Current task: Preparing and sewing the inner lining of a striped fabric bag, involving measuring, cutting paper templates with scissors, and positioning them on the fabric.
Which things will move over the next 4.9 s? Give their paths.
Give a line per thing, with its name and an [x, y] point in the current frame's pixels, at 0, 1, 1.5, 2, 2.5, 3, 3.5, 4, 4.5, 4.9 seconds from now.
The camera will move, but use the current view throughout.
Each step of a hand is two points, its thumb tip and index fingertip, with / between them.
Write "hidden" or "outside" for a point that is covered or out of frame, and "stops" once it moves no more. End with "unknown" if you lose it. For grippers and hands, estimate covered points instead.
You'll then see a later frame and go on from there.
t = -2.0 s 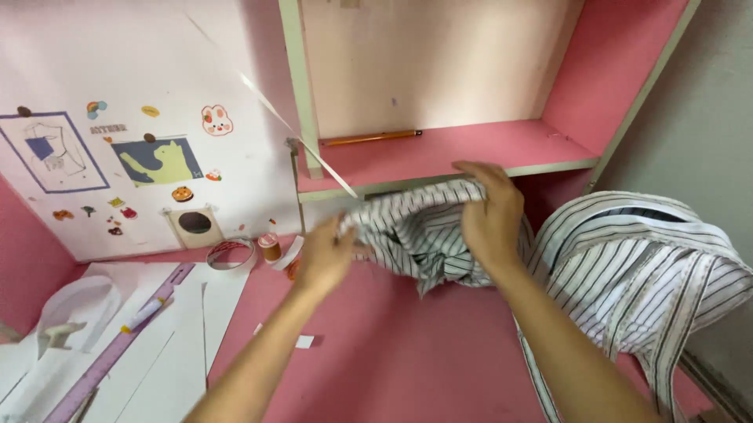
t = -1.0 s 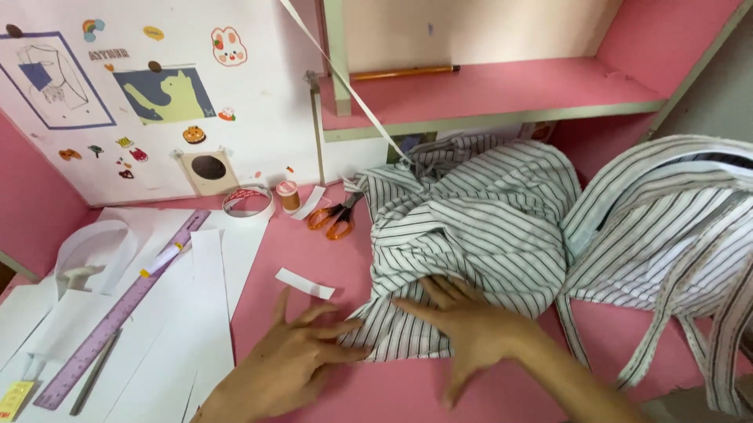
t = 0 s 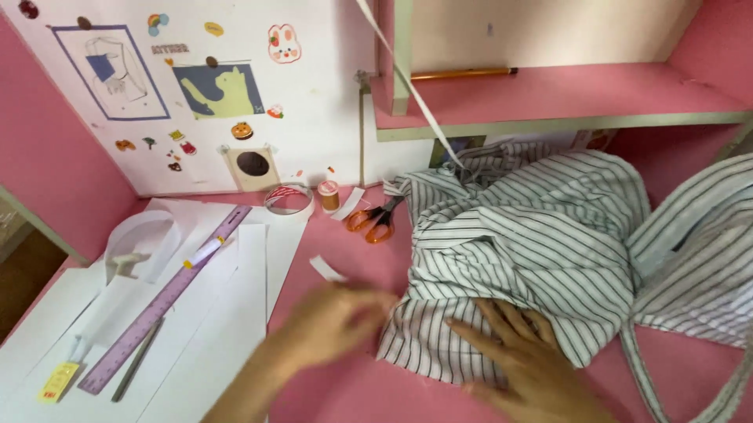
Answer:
striped fabric lining piece: [515, 258] [518, 237] [518, 237] [518, 237] [512, 258] [516, 255] [515, 258] [516, 253] stops
small white paper strip: [331, 273] hidden hidden [452, 307] [484, 366] [452, 367] [453, 360] hidden hidden hidden
left hand: [390, 327]/[411, 314] [303, 246]/[294, 221] unknown

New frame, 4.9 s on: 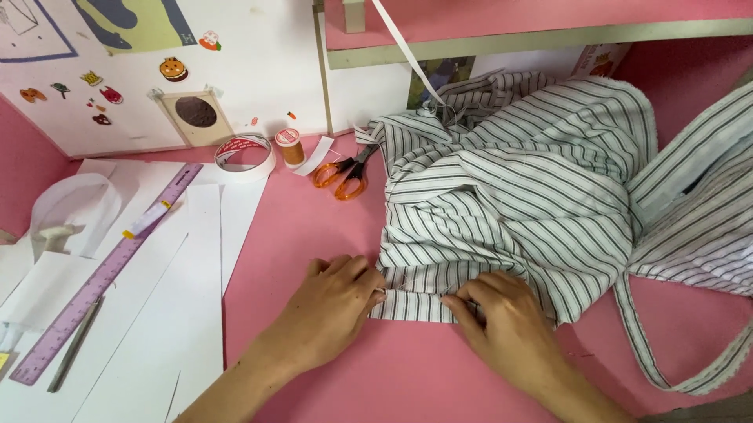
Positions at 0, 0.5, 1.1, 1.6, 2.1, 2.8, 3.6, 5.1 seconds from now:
striped fabric lining piece: [506, 197] [505, 202] [502, 203] [499, 214] [506, 209] [486, 188] [491, 244] [490, 231]
small white paper strip: hidden hidden hidden [399, 331] [449, 308] [540, 172] [420, 350] [394, 341]
left hand: [378, 295]/[374, 296] [383, 301]/[377, 296] [362, 297]/[373, 299] [307, 304]/[355, 327] [388, 274]/[387, 278] [312, 226]/[344, 214] outside [357, 375]/[383, 331]
right hand: [447, 301]/[464, 312] [451, 365]/[429, 331] [442, 320]/[437, 298] [440, 353]/[430, 325] [465, 350]/[470, 355] [608, 199]/[614, 235] [435, 399]/[436, 403] [421, 367]/[419, 338]

